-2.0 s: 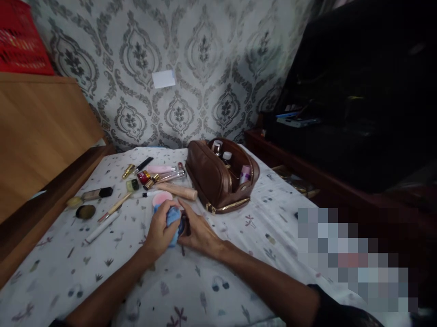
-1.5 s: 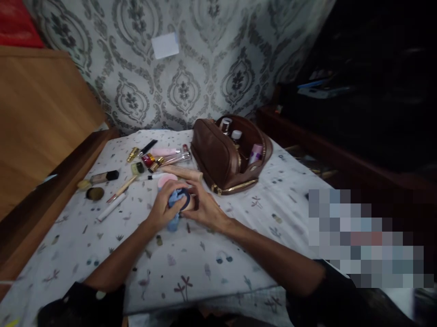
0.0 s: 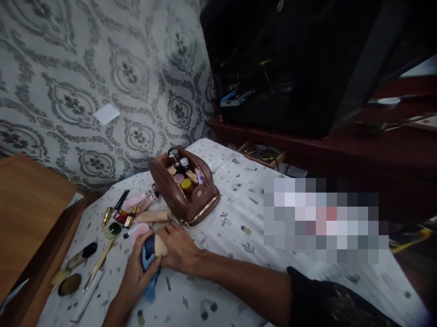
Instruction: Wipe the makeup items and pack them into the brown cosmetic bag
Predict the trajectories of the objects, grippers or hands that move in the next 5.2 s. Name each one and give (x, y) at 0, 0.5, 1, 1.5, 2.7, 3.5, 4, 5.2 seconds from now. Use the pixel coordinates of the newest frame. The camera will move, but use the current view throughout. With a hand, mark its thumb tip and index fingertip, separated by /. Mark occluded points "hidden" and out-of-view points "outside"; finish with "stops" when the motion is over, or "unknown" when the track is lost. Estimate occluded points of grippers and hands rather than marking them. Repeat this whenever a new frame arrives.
blue cloth: (149, 274) (150, 271) (151, 266) (145, 266) (140, 272) (132, 272) (131, 273) (129, 273)
cream jar with navy lid: (155, 246) (154, 241) (158, 236) (160, 242) (159, 241) (157, 241) (150, 245) (154, 261)
left hand: (156, 253)/(150, 233) (155, 248)/(148, 230) (158, 253)/(149, 229) (154, 251)/(150, 238) (151, 258)/(146, 233) (146, 261)/(143, 230) (144, 260)/(145, 235) (133, 255)/(151, 241)
right hand: (156, 261)/(156, 237) (160, 251)/(157, 232) (164, 247)/(157, 228) (166, 247)/(153, 232) (162, 248)/(151, 232) (157, 253)/(150, 232) (146, 260)/(146, 231) (145, 288)/(145, 248)

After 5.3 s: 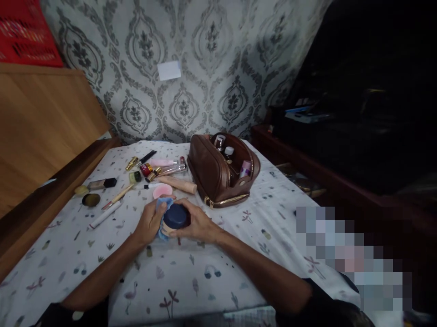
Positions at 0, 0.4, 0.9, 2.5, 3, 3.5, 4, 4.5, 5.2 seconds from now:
blue cloth: (162, 216) (149, 203) (125, 214) stops
cream jar with navy lid: (175, 219) (174, 216) (208, 214) hidden hidden (232, 176) stops
left hand: (166, 201)/(175, 201) (159, 198)/(151, 189) (219, 175)/(235, 158) (220, 182)/(227, 167) (219, 182)/(229, 167) (218, 182)/(229, 167) (215, 183)/(229, 167) (217, 183)/(231, 167) (171, 200)/(165, 182)
right hand: (168, 238)/(170, 208) (174, 235)/(172, 201) (211, 230)/(202, 194) (229, 178)/(221, 173) (227, 176)/(217, 172) (234, 160)/(239, 169) (190, 239)/(197, 247) (192, 240)/(197, 244) (188, 216)/(202, 224)

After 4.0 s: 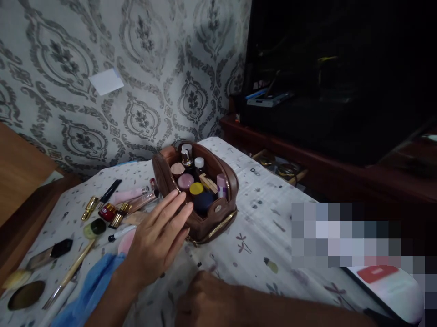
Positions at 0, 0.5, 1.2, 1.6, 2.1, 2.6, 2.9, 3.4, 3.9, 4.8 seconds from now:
round pink compact: (127, 242) (127, 242) (133, 240) (127, 255) stops
beige makeup tube: (137, 218) (137, 218) (137, 218) (134, 227) (140, 230) (132, 241) (133, 238) (136, 237) stops
left hand: (183, 226)/(194, 204) (187, 226)/(196, 201) (142, 253)/(129, 230) (130, 271)/(127, 236) (133, 273)/(128, 237) (132, 274)/(128, 240) (133, 274)/(127, 242) (125, 265)/(125, 241) (99, 228)/(99, 212) (108, 221)/(103, 208)
right hand: (171, 324)/outside (175, 326)/(186, 323) (163, 284)/(184, 291) (154, 247)/(143, 239) (156, 246)/(146, 232) (147, 253)/(142, 236) (157, 250)/(141, 240) (154, 248)/(145, 235) stops

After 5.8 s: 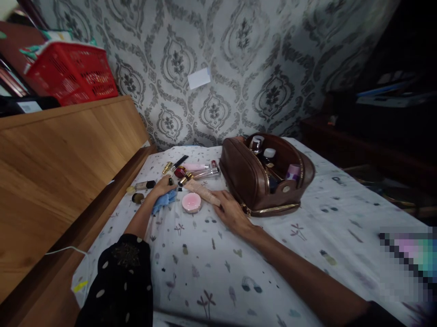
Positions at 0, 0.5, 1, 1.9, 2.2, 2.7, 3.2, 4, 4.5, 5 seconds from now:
blue cloth: (165, 201) (165, 201) (169, 200) (175, 198) (212, 202) (215, 202) (215, 209) (213, 208) (207, 209) (202, 211)
small jar with dark green lid: (169, 182) (175, 185) (176, 187) (207, 213) (209, 216) (214, 211) (212, 212) (216, 208) (215, 202) (213, 207)
left hand: (177, 184)/(174, 176) (176, 191)/(177, 181) (183, 191)/(179, 181) (171, 202)/(171, 197) (202, 208)/(203, 203) (211, 200)/(208, 200) (209, 199)/(209, 203) (208, 193)/(209, 199) (208, 195)/(209, 199) (205, 193)/(204, 202)
right hand: (217, 205)/(209, 195) (216, 204)/(209, 195) (216, 202)/(211, 193) (206, 223)/(205, 209) (205, 225)/(205, 210) (205, 221)/(210, 208) (204, 222)/(208, 208) (211, 217)/(209, 204) (212, 210)/(211, 195) (212, 212)/(210, 199)

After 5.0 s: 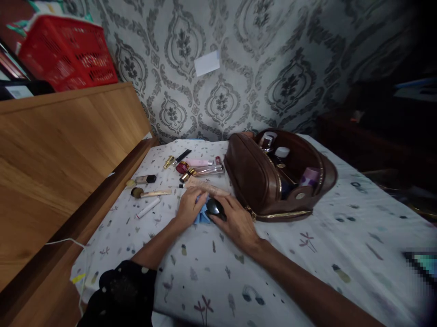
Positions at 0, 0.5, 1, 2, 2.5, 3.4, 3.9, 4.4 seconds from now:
blue cloth: (202, 215) (186, 201) (179, 197) (177, 197) (176, 200) (173, 204) (161, 233) (170, 230)
small jar with dark green lid: (214, 208) (214, 208) (213, 207) (210, 200) (209, 201) (209, 195) stops
small pale yellow jar: (130, 183) (130, 183) (130, 183) (130, 183) hidden hidden (180, 215) hidden
left hand: (207, 193)/(204, 202) (184, 184)/(185, 187) (175, 183)/(176, 188) (168, 179)/(173, 179) unknown
right hand: (212, 213)/(211, 199) (213, 212)/(211, 200) (211, 212)/(212, 198) (212, 207)/(214, 193) (217, 211)/(214, 196) (219, 210)/(214, 198) (213, 214)/(212, 211) (214, 215)/(209, 213)

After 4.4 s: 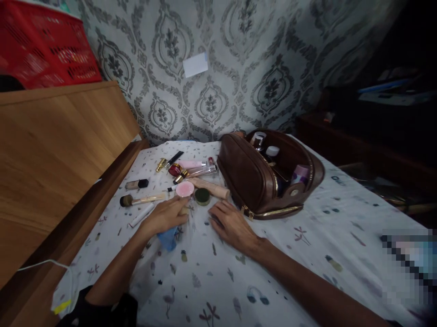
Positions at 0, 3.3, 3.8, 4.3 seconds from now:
blue cloth: (167, 237) hidden (242, 248) (256, 204)
small pale yellow jar: hidden (233, 226) (246, 215) (299, 187)
right hand: (212, 217)/(207, 215) (233, 235)/(227, 211) (248, 226)/(240, 202) (294, 201)/(301, 172)

